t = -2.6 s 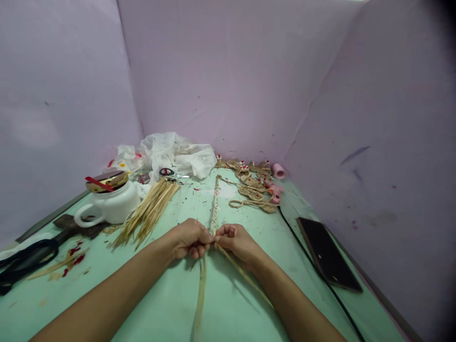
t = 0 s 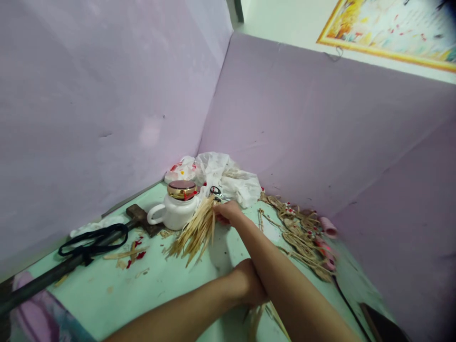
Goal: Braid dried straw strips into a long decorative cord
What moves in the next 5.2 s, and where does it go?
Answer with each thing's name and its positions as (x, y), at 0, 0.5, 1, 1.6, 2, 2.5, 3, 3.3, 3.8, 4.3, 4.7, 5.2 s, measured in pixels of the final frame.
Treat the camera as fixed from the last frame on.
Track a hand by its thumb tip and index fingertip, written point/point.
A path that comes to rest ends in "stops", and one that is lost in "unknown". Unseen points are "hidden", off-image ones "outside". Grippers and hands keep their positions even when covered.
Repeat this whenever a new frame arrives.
braided straw cord: (265, 269) (267, 271) (278, 273) (278, 272) (278, 273) (274, 272) (272, 271) (276, 271) (275, 271) (276, 269) (278, 270) (274, 271)
dried straw strip: (213, 226) (306, 272) outside outside outside hidden hidden hidden hidden hidden hidden hidden
right hand: (212, 209)/(216, 210) (284, 233)/(284, 238) (283, 297)/(287, 302) (285, 299)/(287, 307) (280, 297)/(279, 303) (273, 296)/(276, 302) (274, 300)/(277, 303) (275, 297)/(280, 305) (272, 299)/(276, 305) (284, 303)/(279, 302) (277, 299)/(279, 298) (274, 300)/(277, 297)

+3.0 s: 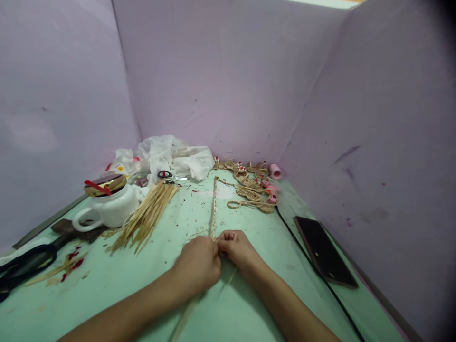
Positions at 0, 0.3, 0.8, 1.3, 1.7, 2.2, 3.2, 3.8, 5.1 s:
left hand: (215, 260)/(214, 269) (215, 245)/(211, 250) (212, 246)/(209, 248) (211, 244)/(210, 249) (214, 242)/(210, 246) (214, 244)/(209, 249) (215, 242)/(208, 249) (213, 245)/(206, 247) (214, 248)/(210, 252)

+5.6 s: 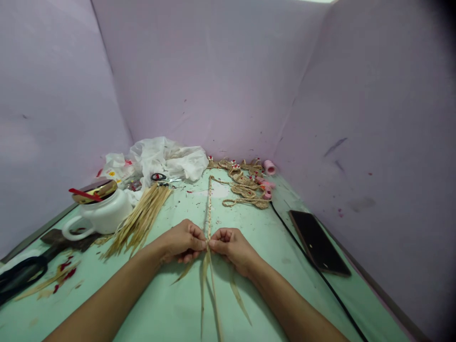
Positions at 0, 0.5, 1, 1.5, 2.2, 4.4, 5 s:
left hand: (208, 247)/(204, 251) (204, 250)/(201, 256) (204, 252)/(201, 263) (207, 239)/(206, 243) (207, 251)/(206, 254) (212, 276)/(214, 276) (214, 242)/(212, 254)
right hand: (207, 244)/(214, 245) (208, 246)/(213, 247) (209, 245)/(212, 245) (206, 244)/(211, 245) (215, 250)/(215, 254) (212, 250)/(215, 249) (209, 244)/(213, 247)

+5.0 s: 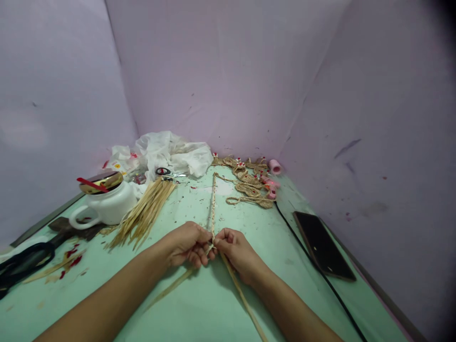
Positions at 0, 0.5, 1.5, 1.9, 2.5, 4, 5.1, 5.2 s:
left hand: (217, 239)/(215, 250) (219, 245)/(215, 253) (214, 245)/(213, 250) (219, 244)/(217, 250) (214, 248)/(209, 251) (209, 251)/(210, 257) (156, 205)/(158, 205) (159, 205)/(159, 208)
right hand: (213, 241)/(216, 243) (215, 245)/(218, 247) (215, 248)/(217, 241) (215, 246)/(220, 242) (219, 253)/(219, 260) (215, 247)/(219, 249) stops

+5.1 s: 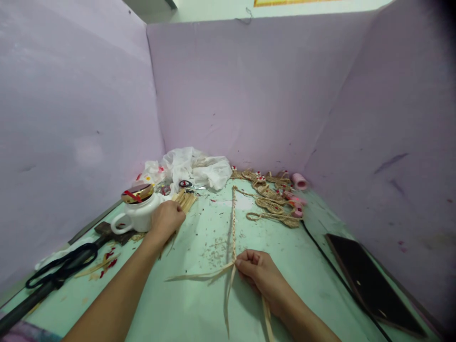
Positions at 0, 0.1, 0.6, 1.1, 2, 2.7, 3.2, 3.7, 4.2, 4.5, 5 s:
dried straw strip: hidden (164, 243) (190, 264) (207, 305) (212, 305) (222, 310) hidden hidden hidden hidden hidden
left hand: (180, 216)/(181, 216) (183, 216)/(183, 219) (210, 229)/(207, 233) (221, 278)/(220, 287) (230, 263)/(228, 267) (229, 268)/(229, 267) (236, 276)/(234, 288) (244, 264)/(239, 270) (232, 270)/(230, 273) (234, 270)/(234, 274) (236, 270)/(234, 272)
right hand: (234, 263)/(238, 269) (235, 263)/(238, 269) (235, 263)/(238, 270) (236, 263)/(236, 266) (235, 262)/(235, 265) (232, 265)/(235, 266) (235, 262)/(239, 266) (233, 260)/(235, 264) (240, 266)/(239, 272) (239, 282)/(238, 293) (250, 251)/(250, 262)

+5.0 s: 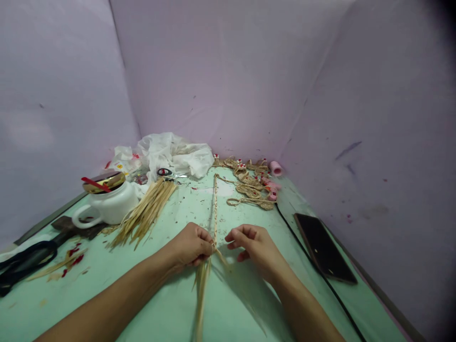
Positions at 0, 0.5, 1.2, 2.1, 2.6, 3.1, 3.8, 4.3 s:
left hand: (214, 252)/(212, 254) (212, 259)/(211, 264) (221, 250)/(212, 264) (214, 258)/(212, 262) (217, 254)/(213, 256) (214, 257)/(213, 260) (214, 274)/(209, 285) (221, 249)/(220, 256)
right hand: (227, 233)/(227, 243) (216, 251)/(222, 253) (214, 250)/(220, 251) (222, 262)/(223, 267) (240, 309)/(245, 318) (215, 254)/(222, 257) (218, 257)/(220, 256) (215, 251)/(220, 252)

